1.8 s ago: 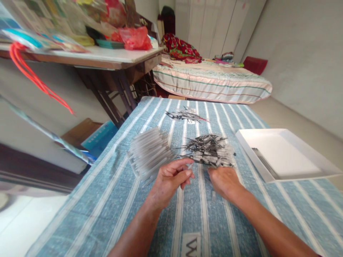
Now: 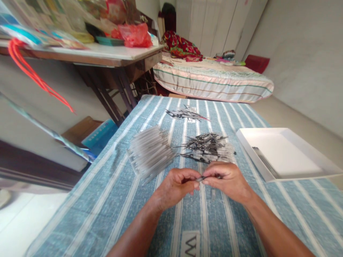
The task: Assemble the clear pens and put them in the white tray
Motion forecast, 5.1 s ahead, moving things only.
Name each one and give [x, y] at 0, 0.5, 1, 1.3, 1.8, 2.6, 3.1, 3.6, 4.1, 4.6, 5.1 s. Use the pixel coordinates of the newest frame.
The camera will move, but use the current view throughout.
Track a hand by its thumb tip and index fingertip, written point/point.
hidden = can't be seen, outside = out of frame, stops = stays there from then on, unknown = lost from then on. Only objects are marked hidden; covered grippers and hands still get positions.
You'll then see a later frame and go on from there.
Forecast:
clear pen barrel: [193, 181] [192, 182] [192, 183] [192, 184] [193, 183] [193, 183] [195, 180] [197, 179] [189, 178] [190, 172] [191, 176]
black pen refill: [209, 177] [208, 178] [207, 179] [206, 181] [204, 180] [200, 182] [195, 180] [196, 179] hidden hidden hidden
clear pen cap: [213, 193] [213, 193] [213, 193] [213, 193] [213, 193] [213, 193] [213, 193] [213, 193] [210, 193] [207, 193] [202, 195]
left hand: [199, 186]/[205, 185] [198, 186]/[204, 187] [199, 187]/[205, 186] [200, 189]/[204, 189] [200, 189]/[201, 188] [201, 188]/[201, 187] [200, 185]/[200, 184] [198, 184]/[197, 188] [193, 170]/[189, 172] [190, 165]/[188, 165] [191, 166]/[188, 167]
right hand: [203, 182]/[203, 179] [204, 182]/[201, 181] [204, 184]/[202, 182] [202, 184]/[204, 189] [203, 183]/[207, 189] [203, 179]/[208, 189] [203, 176]/[209, 187] [204, 170]/[210, 180] [222, 195]/[219, 201] [213, 198]/[216, 205] [204, 200]/[207, 204]

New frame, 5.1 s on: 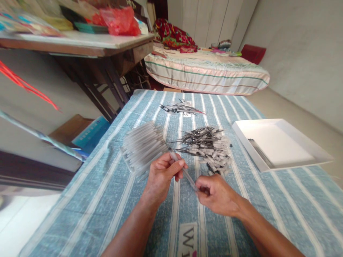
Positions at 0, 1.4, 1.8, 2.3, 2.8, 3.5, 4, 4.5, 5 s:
clear pen barrel: [185, 172] [198, 162] [269, 139] [265, 149] stops
clear pen cap: [197, 190] [202, 170] hidden hidden hidden hidden hidden hidden hidden
left hand: [186, 161]/[183, 163] [195, 165]/[195, 162] [179, 158]/[176, 155] [174, 157]/[171, 156] [163, 159]/[164, 160] [170, 166]/[170, 169] [177, 163]/[177, 166] [183, 162]/[181, 166] [182, 163]/[181, 166]
right hand: [199, 194]/[203, 198] [206, 174]/[204, 182] [271, 146]/[268, 149] [267, 153]/[267, 157] [268, 150]/[270, 154] [224, 166]/[224, 173] [212, 169]/[212, 174] [200, 160]/[200, 161] [201, 156]/[200, 158]

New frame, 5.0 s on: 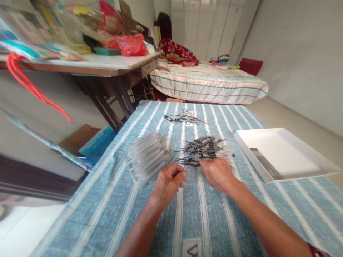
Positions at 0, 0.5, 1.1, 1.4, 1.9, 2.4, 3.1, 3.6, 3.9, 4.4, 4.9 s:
clear pen barrel: [180, 172] [181, 173] [189, 175] [189, 165] [185, 171] [191, 172] [195, 180] [196, 183] [195, 185] [197, 186] [197, 187]
black pen refill: hidden hidden hidden hidden hidden hidden [206, 178] [203, 181] [213, 181] [213, 183] [202, 186]
left hand: [187, 173]/[185, 175] [187, 175]/[187, 178] [192, 178]/[191, 181] [190, 174]/[189, 173] [190, 174]/[191, 163] [194, 178]/[196, 170] [201, 185]/[203, 177] [202, 187]/[206, 184] [201, 188]/[205, 185] [201, 191]/[206, 192] [202, 191]/[204, 191]
right hand: [205, 166]/[204, 167] [209, 165]/[208, 167] [204, 168]/[202, 167] [209, 173]/[201, 166] [217, 178]/[217, 183] unknown

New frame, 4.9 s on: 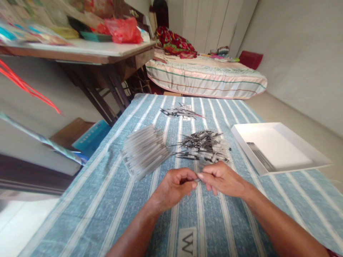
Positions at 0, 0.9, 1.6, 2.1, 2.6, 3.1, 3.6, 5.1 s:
clear pen barrel: [193, 180] [192, 179] [193, 178] [193, 174] [193, 176] [195, 175] [187, 171] [191, 172]
clear pen cap: hidden hidden hidden hidden hidden hidden [217, 178] [209, 185]
left hand: [198, 184]/[199, 184] [197, 184]/[199, 184] [197, 183]/[198, 184] [195, 179]/[197, 180] [194, 179]/[194, 182] [197, 182]/[192, 188] [194, 171]/[194, 175] [189, 167]/[190, 169]
right hand: [200, 177]/[208, 188] [199, 176]/[205, 184] [198, 176]/[204, 184] [196, 169]/[203, 179] [200, 165]/[207, 177] [206, 159]/[212, 170] [221, 181]/[221, 183] [209, 188]/[212, 191]

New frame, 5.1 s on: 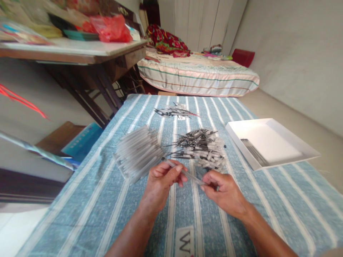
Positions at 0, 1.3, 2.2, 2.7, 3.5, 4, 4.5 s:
clear pen barrel: [185, 173] [205, 153] [257, 149] [257, 153] [257, 153] [257, 153] hidden
clear pen cap: [204, 184] [215, 161] hidden hidden hidden hidden hidden
left hand: [183, 168]/[184, 169] [186, 164]/[184, 161] [164, 156]/[161, 154] [154, 158]/[156, 158] [154, 164]/[153, 167] [161, 160]/[161, 162] [166, 163]/[167, 158]
right hand: [204, 187]/[207, 189] [219, 162]/[218, 167] [262, 154]/[265, 154] [264, 155]/[268, 161] [194, 162]/[191, 167] [194, 160]/[190, 161] [200, 152]/[198, 153]

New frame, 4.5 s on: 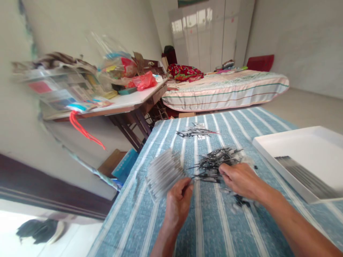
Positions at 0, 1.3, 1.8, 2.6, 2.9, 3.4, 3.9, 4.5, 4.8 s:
clear pen barrel: [188, 185] [196, 186] [201, 191] [201, 192] [202, 193] [200, 198] stops
black pen refill: hidden hidden hidden [219, 180] [221, 183] [214, 189] [216, 191] [216, 192] [218, 189]
left hand: [192, 186]/[193, 180] [199, 191]/[199, 179] [205, 196]/[206, 185] [207, 198]/[209, 188] [209, 198]/[210, 188] [211, 200]/[212, 192] [212, 202]/[214, 196] stops
right hand: [226, 174]/[224, 175] [221, 180]/[221, 183] [222, 180]/[222, 182] [222, 181]/[221, 182] [216, 188]/[217, 188] [214, 191]/[212, 192] [215, 192]/[213, 195] [216, 196]/[212, 194] [217, 194]/[215, 191]

